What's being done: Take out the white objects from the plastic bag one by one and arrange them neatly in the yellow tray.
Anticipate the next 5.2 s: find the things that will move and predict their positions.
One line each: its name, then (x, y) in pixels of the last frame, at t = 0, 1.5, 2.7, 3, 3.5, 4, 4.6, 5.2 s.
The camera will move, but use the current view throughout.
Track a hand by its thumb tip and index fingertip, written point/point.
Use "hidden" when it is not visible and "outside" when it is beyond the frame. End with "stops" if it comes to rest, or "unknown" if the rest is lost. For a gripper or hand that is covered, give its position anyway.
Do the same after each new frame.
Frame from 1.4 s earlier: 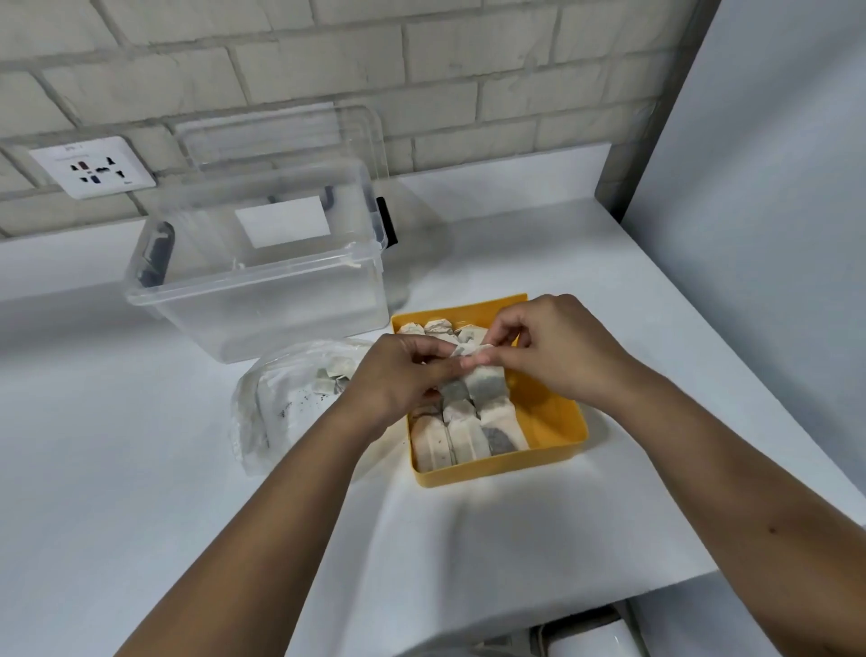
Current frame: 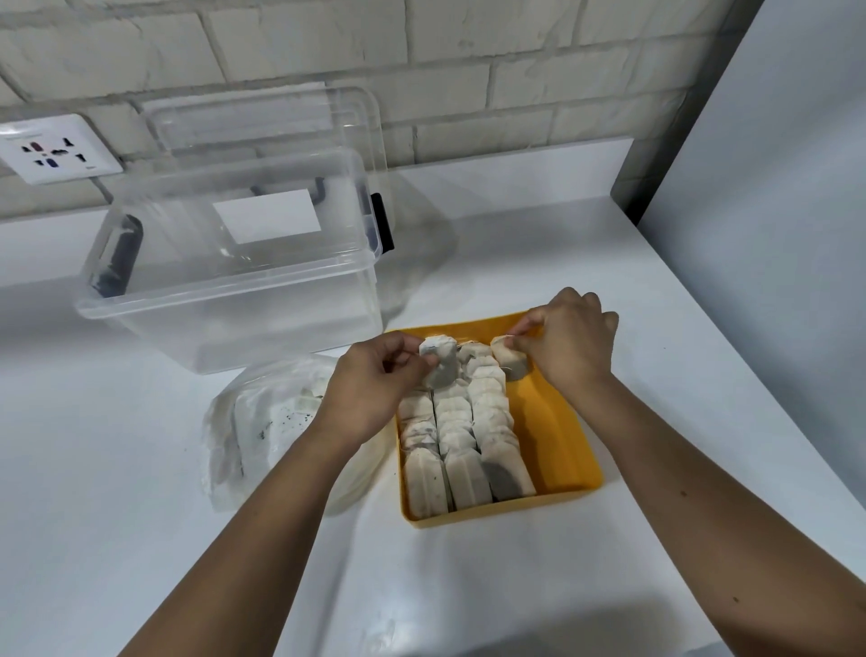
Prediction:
clear plastic bag: (284, 431) (284, 431) (303, 427) (288, 429) (285, 437) (277, 431) (274, 458) (274, 458)
white tea bag: (510, 356) (503, 337) stops
white tea bag: (438, 360) (511, 354) (502, 358) stops
white tea bag: hidden hidden hidden hidden (309, 402) (305, 393) (249, 405) (255, 429)
left hand: (434, 357)/(429, 358) (447, 364)/(451, 361) (251, 451)/(271, 404) (207, 452)/(224, 379) (224, 463)/(224, 377) (260, 430)/(233, 387) (231, 408)/(227, 413) (227, 415)/(248, 424)
right hand: (505, 329)/(517, 326) (510, 334)/(521, 329) (336, 426)/(339, 432) (350, 398)/(328, 376) (328, 386)/(304, 384) (301, 381)/(309, 385) (340, 397)/(326, 398) (321, 412)/(321, 420)

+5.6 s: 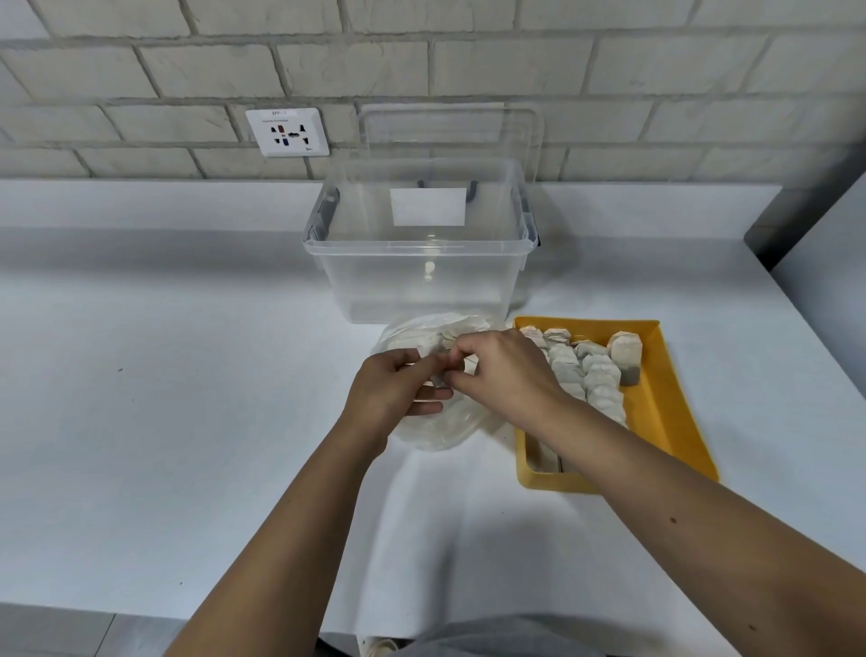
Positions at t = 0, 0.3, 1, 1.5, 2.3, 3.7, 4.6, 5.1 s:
white tea bag: (430, 368) (425, 371) (402, 364) (447, 368) (548, 357) (578, 368) (575, 363) (601, 360)
white tea bag: (449, 356) (437, 362) (426, 357) (482, 358) (633, 348) (634, 366) (658, 373) (689, 364)
left hand: (442, 359)/(444, 372) (403, 368)/(409, 363) (376, 359)/(392, 366) (439, 354)/(442, 353) (544, 345)/(541, 354) (585, 362)/(578, 367) (572, 352)/(570, 360) (596, 347)/(591, 355)
right hand: (444, 374)/(449, 369) (461, 363)/(454, 351) (445, 364)/(451, 364) (492, 347)/(480, 346) (614, 340)/(618, 329) (591, 352)/(592, 344) (637, 355)/(646, 354) (604, 347)/(610, 340)

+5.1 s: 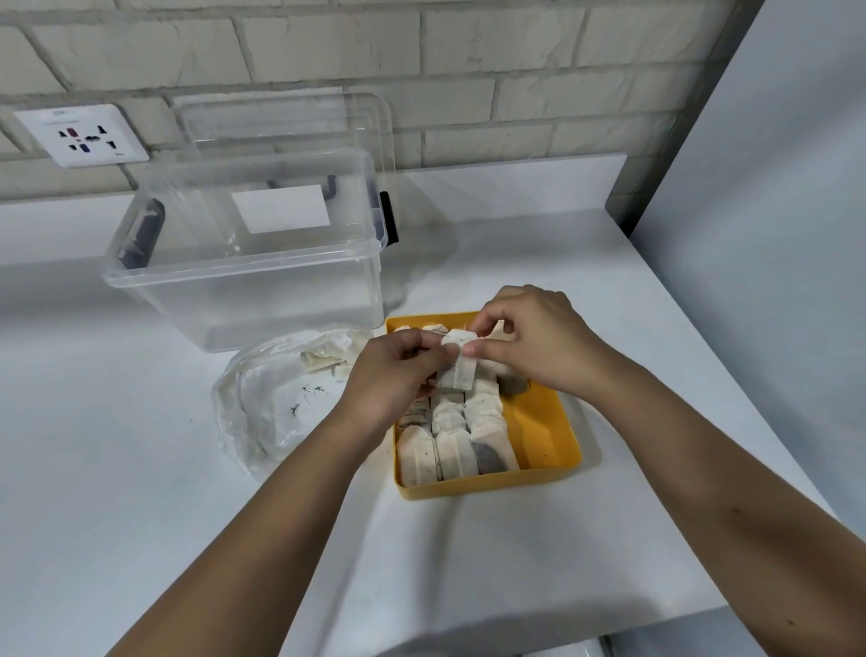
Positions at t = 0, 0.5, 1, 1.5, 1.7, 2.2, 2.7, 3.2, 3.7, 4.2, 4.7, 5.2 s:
clear plastic bag: (291, 400) (291, 400) (291, 400) (321, 407) (309, 422) (290, 434) (299, 427) (296, 421) (296, 419) (299, 411) (266, 421) (266, 421)
white tea bag: (457, 360) (522, 401) (513, 380) (506, 375) stops
white tea bag: hidden hidden hidden hidden hidden hidden hidden hidden hidden hidden (283, 381) (234, 384)
left hand: (454, 346)/(452, 354) (412, 350)/(415, 351) (354, 354)/(361, 355) (324, 350)/(312, 319) (284, 350)/(276, 353) (227, 370)/(240, 368) (286, 427)/(301, 392) (262, 399)/(270, 382) (274, 383)/(283, 361) (283, 377)/(276, 387) (254, 355)/(262, 358) (220, 371)/(221, 381)
right hand: (460, 345)/(467, 336) (516, 378)/(525, 372) (508, 357)/(519, 339) (341, 391)/(332, 376) (324, 415)/(313, 393) (332, 392)/(302, 360) (322, 387)/(283, 379) (343, 370)/(315, 380) (339, 367)/(307, 357) (324, 371)/(305, 355) (286, 365)/(295, 369) (312, 376)/(303, 378)

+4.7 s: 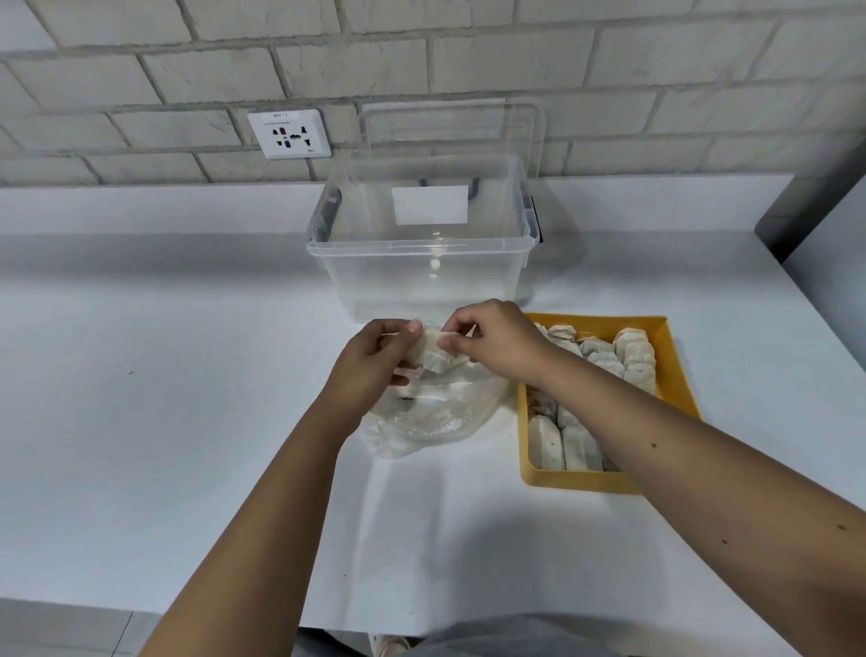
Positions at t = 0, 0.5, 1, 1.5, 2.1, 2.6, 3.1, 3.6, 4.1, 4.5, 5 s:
white tea bag: hidden (427, 363) (421, 354) (485, 363) (631, 321) (672, 409) (662, 398) (694, 392) (694, 392) (694, 392) hidden
white tea bag: (433, 352) (393, 349) (385, 351) (454, 350) (528, 354) (576, 361) (581, 362) (613, 362) (674, 427) (660, 409) (690, 410)
white tea bag: hidden hidden hidden hidden (507, 347) (549, 352) (553, 355) (580, 356) (579, 380) (581, 382) (607, 377)
white tea bag: hidden hidden hidden hidden (496, 339) (540, 342) (544, 345) (569, 346) (566, 364) (567, 365) (583, 355)
left hand: (417, 325)/(417, 330) (388, 334)/(382, 344) (378, 341)/(379, 343) (470, 335)/(472, 343) (510, 353)/(521, 345) (552, 359)/(552, 347) (553, 362)/(557, 350) (584, 363)/(582, 350) (574, 377)/(561, 354) (572, 378)/(562, 363) (590, 365)/(577, 357)
right hand: (437, 339)/(443, 344) (449, 354)/(438, 355) (440, 353)/(445, 360) (490, 346)/(487, 351) (629, 320)/(626, 315) (660, 401)/(659, 392) (637, 378)/(640, 370) (607, 356)/(617, 355) (661, 411)/(667, 403) (650, 382)/(659, 377) (613, 372)/(617, 367)

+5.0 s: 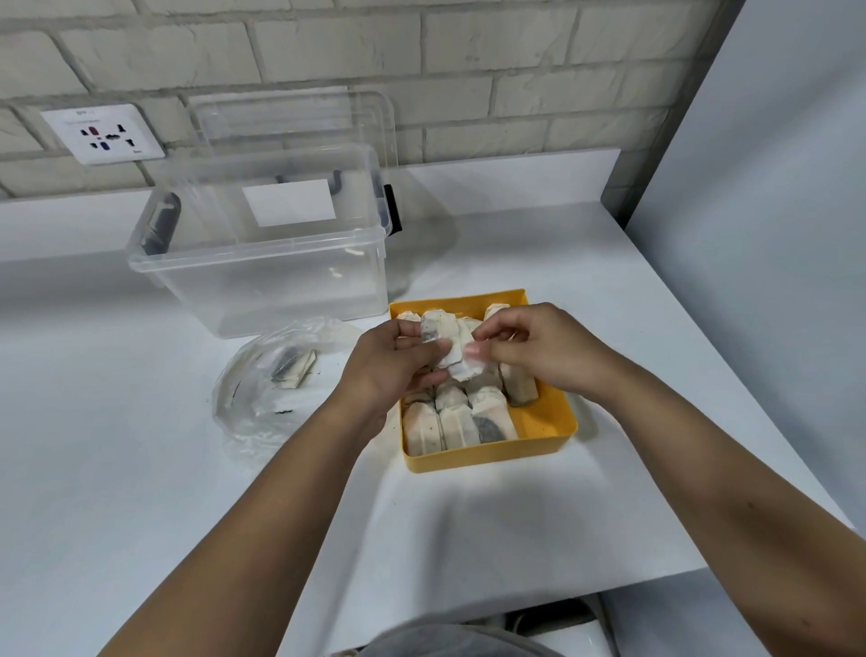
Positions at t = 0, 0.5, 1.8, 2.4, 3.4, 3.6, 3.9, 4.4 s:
clear plastic bag: (286, 385) (286, 385) (286, 385) (286, 385) (308, 395) (307, 397) (307, 394) (292, 387)
white tea bag: (464, 355) (529, 390) (519, 374) (519, 374) hidden hidden hidden hidden
white tea bag: (440, 337) (429, 341) (525, 388) (527, 394) (521, 380) stops
white tea bag: (299, 368) (299, 368) (299, 368) hidden (287, 370) (280, 371) (291, 339) (345, 334)
white tea bag: (286, 363) (286, 363) (286, 363) (286, 363) (282, 376) (275, 375) (292, 345) (342, 348)
left hand: (448, 346)/(436, 340) (423, 336)/(423, 340) (426, 348)/(436, 344) (385, 347)/(392, 344) (233, 397)/(257, 352) (228, 395)/(250, 350) (249, 374)/(256, 345) (345, 351)/(349, 346)
right hand: (463, 350)/(470, 344) (536, 376)/(526, 374) (516, 368)/(527, 362) (510, 379)/(520, 356) (298, 374)/(276, 362) (278, 364)/(277, 365) (306, 324)/(308, 332) (356, 323)/(348, 313)

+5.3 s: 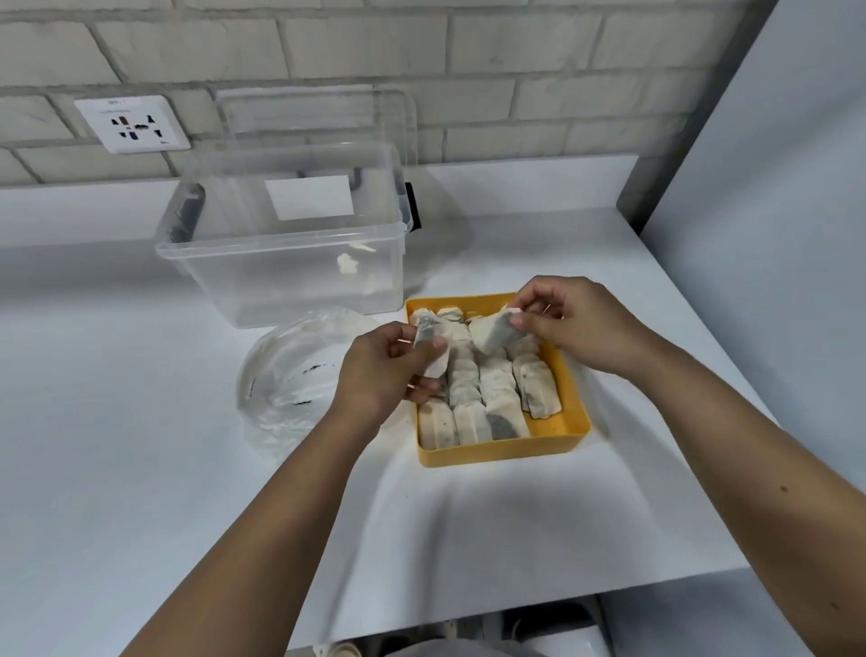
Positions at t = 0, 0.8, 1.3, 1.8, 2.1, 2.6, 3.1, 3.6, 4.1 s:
yellow tray: (495, 378) (495, 378) (495, 378) (495, 378) (495, 378) (508, 364) (523, 317) (516, 282) (505, 255)
white tea bag: (495, 331) (546, 400) (543, 386) (543, 386) (543, 386) hidden hidden hidden hidden
white tea bag: (432, 345) (456, 346) (502, 364) (545, 407) (549, 401) stops
left hand: (443, 340)/(434, 344) (449, 335)/(452, 347) (487, 354)/(484, 350) (435, 357)/(419, 326) (414, 363)/(411, 346) (431, 365)/(425, 336) (455, 310)/(449, 288) (454, 275)/(448, 262) (445, 250)/(444, 239)
right hand: (512, 317)/(511, 315) (533, 381)/(534, 371) (507, 352)/(516, 351) (545, 394)/(549, 382) (554, 369)/(566, 344) (574, 354)/(567, 346) (587, 304)/(577, 299) (579, 269)/(572, 261) (563, 239)/(558, 229)

